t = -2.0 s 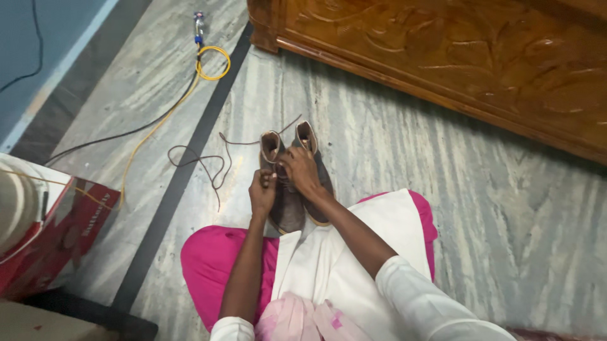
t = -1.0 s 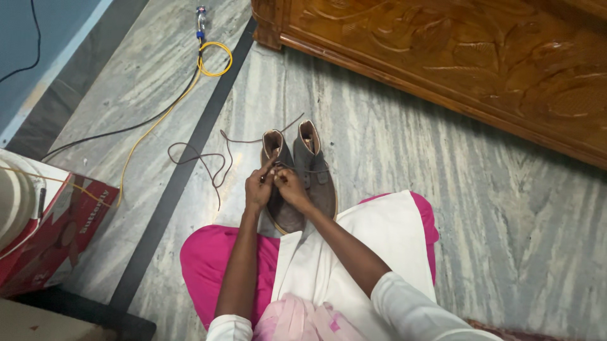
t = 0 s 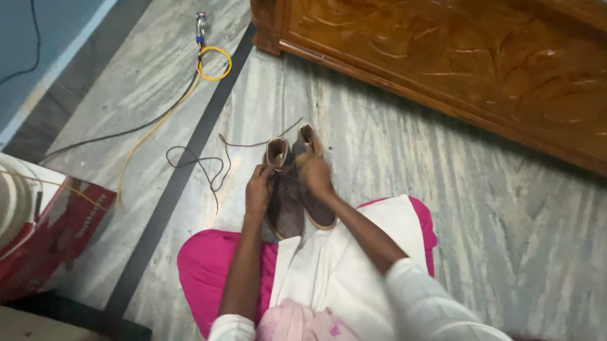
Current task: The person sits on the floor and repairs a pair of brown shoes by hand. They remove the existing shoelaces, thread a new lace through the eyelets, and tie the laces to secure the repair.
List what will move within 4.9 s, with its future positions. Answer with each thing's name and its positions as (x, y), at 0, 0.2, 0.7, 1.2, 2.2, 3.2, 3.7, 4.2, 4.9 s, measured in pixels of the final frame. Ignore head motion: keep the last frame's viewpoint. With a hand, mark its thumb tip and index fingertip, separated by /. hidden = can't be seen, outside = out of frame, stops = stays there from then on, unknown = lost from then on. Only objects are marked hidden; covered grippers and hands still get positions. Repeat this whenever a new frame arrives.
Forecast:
left hand: (266, 173)/(268, 164) (268, 172)/(269, 163) (269, 172)/(270, 164) (270, 171)/(270, 162) (270, 170)/(267, 166) (267, 175)/(269, 163) (272, 173)/(276, 173) (222, 181)/(232, 181) (275, 175)/(275, 161)
right hand: (296, 164)/(296, 163) (307, 146)/(309, 134) (284, 176)/(282, 167) (340, 187)/(338, 188) (288, 170)/(282, 160) (316, 137)/(309, 121) (301, 161)/(284, 147) (299, 158)/(278, 149) (280, 173)/(282, 173)

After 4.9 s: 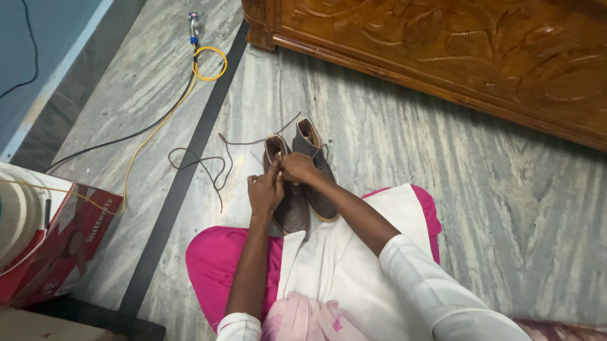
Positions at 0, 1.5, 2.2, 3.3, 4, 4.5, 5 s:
brown ankle boot: (287, 188) (276, 176) (278, 187) (277, 189) (275, 178) (271, 187) (277, 192)
brown shoelace: (286, 182) (282, 179) (287, 173) (308, 171) (278, 176) (260, 180) (288, 176)
left hand: (278, 175)/(276, 161) (301, 214)/(301, 213) (271, 176)/(258, 168) (267, 182)/(268, 178) (220, 202)/(228, 214) (266, 184)/(260, 177) (258, 183)/(258, 176)
right hand: (283, 173)/(285, 172) (277, 199)/(295, 174) (351, 153)/(343, 157) (361, 125)/(371, 109) (266, 205)/(292, 173) (282, 188)/(270, 178) (324, 159)/(316, 157)

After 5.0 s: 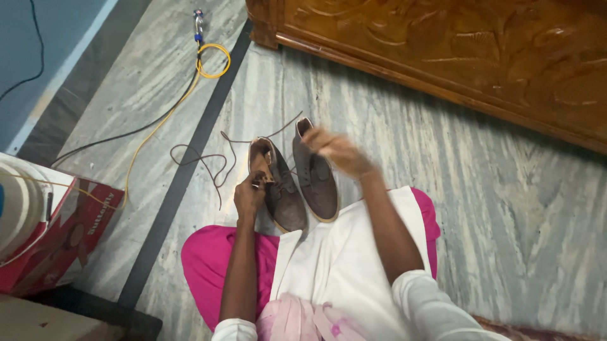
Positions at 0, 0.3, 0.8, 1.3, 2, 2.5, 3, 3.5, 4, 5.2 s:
brown ankle boot: (281, 189) (279, 187) (280, 175) (281, 176) (280, 173) (282, 184) (279, 182) (280, 183) (279, 175) (273, 176)
brown shoelace: (292, 172) (307, 171) (296, 178) (295, 179) (258, 187) (285, 180) (282, 176) (323, 153) (296, 178) (257, 175)
left hand: (262, 179)/(262, 172) (272, 183)/(274, 179) (285, 184)/(279, 184) (266, 171)/(280, 187) (191, 145)/(155, 126) (273, 186)/(265, 167) (269, 178)/(266, 167) (273, 180)/(276, 173) (272, 175)/(273, 181) (267, 189)/(265, 176)
right hand: (327, 158)/(320, 156) (340, 125)/(354, 103) (275, 210)/(302, 186) (270, 213)/(294, 188) (274, 206)/(294, 191) (287, 188)/(285, 179) (285, 179)/(286, 177) (400, 85)/(395, 81) (268, 218)/(303, 189) (280, 187)/(277, 182)

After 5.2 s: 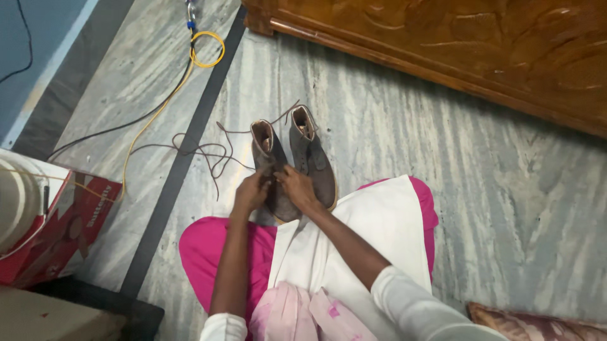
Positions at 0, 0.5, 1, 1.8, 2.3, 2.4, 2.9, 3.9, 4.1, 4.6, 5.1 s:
brown ankle boot: (311, 158) (311, 158) (311, 158) (311, 158) (311, 158) (311, 158) (314, 164) (312, 172) stops
brown shoelace: (258, 170) (284, 173) (344, 146) (376, 139) (314, 53) (357, 121) (345, 152) (248, 179) (236, 163) (275, 172) (371, 195)
left hand: (268, 184)/(266, 171) (275, 189)/(271, 170) (275, 188)/(271, 171) (277, 190)/(269, 169) (298, 202)/(259, 181) (301, 206)/(258, 183) (302, 199)/(262, 176) (107, 146)/(118, 157) outside/(4, 166) unknown
right hand: (281, 182)/(278, 177) (311, 152)/(309, 166) (367, 98)/(367, 114) (413, 30)/(416, 44) (353, 20)/(357, 35) (344, 79)/(350, 89) (333, 166)/(338, 165) (359, 182)/(347, 177) (395, 156)/(386, 152) (511, 146)/(505, 138) (569, 145)/(552, 136)

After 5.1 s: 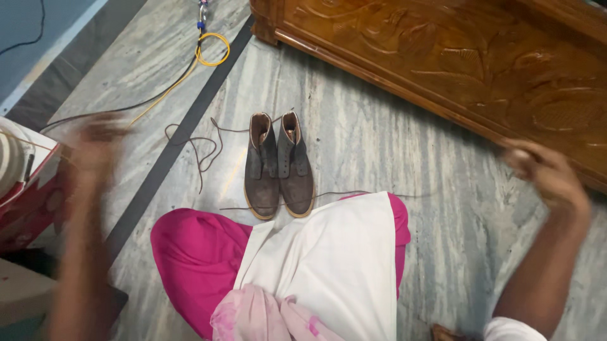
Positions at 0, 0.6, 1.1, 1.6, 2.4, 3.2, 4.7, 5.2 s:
brown shoelace: (346, 193) (337, 146) (305, 183) (244, 202) (241, 202) (240, 201) (245, 201) (246, 200)
left hand: (144, 128)/(134, 106) (271, 151)/(274, 163) (267, 173)/(267, 169) (295, 174)/(299, 171) (296, 171)/(298, 166) (299, 173)/(297, 166) (289, 170)/(287, 166) (287, 170)/(285, 166)
right hand: (518, 160)/(505, 152) (534, 158)/(537, 133) (342, 149)/(332, 148) (311, 167)/(311, 166) (310, 170)/(309, 168) (309, 169)/(309, 167) (299, 166)/(299, 165) (296, 167)/(296, 167)

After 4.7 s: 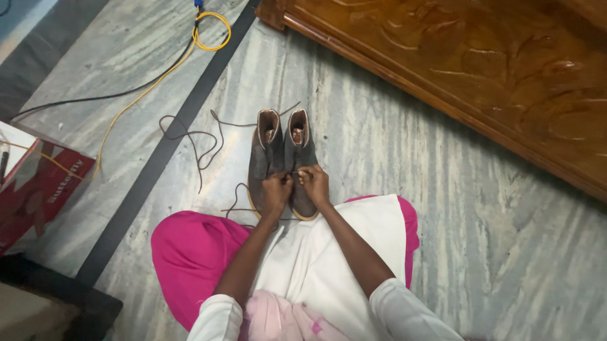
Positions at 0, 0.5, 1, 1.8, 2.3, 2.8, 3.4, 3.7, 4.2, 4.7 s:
brown ankle boot: (301, 162) (303, 161) (302, 160) (297, 163) (297, 163) (297, 163) (308, 186) (314, 194) (296, 168) (294, 168)
brown shoelace: (241, 207) (242, 207) (242, 207) (241, 205) (259, 205) (350, 195) (352, 206) (351, 221) (326, 195) (280, 178)
left hand: (289, 176)/(286, 171) (287, 175)/(284, 170) (286, 176)/(284, 170) (273, 162)/(277, 164) (255, 154)/(256, 157) (237, 161)/(239, 161) (220, 145)/(223, 144) (190, 111)/(193, 105) (194, 110)/(194, 109) (237, 173)/(236, 175)
right hand: (300, 171)/(299, 170) (297, 172)/(297, 172) (298, 174)/(298, 173) (279, 203)/(286, 194) (273, 200)/(273, 196) (433, 149)/(434, 137) (548, 125)/(553, 114) (493, 142)/(489, 131) (344, 149)/(344, 146) (295, 181)/(307, 167)

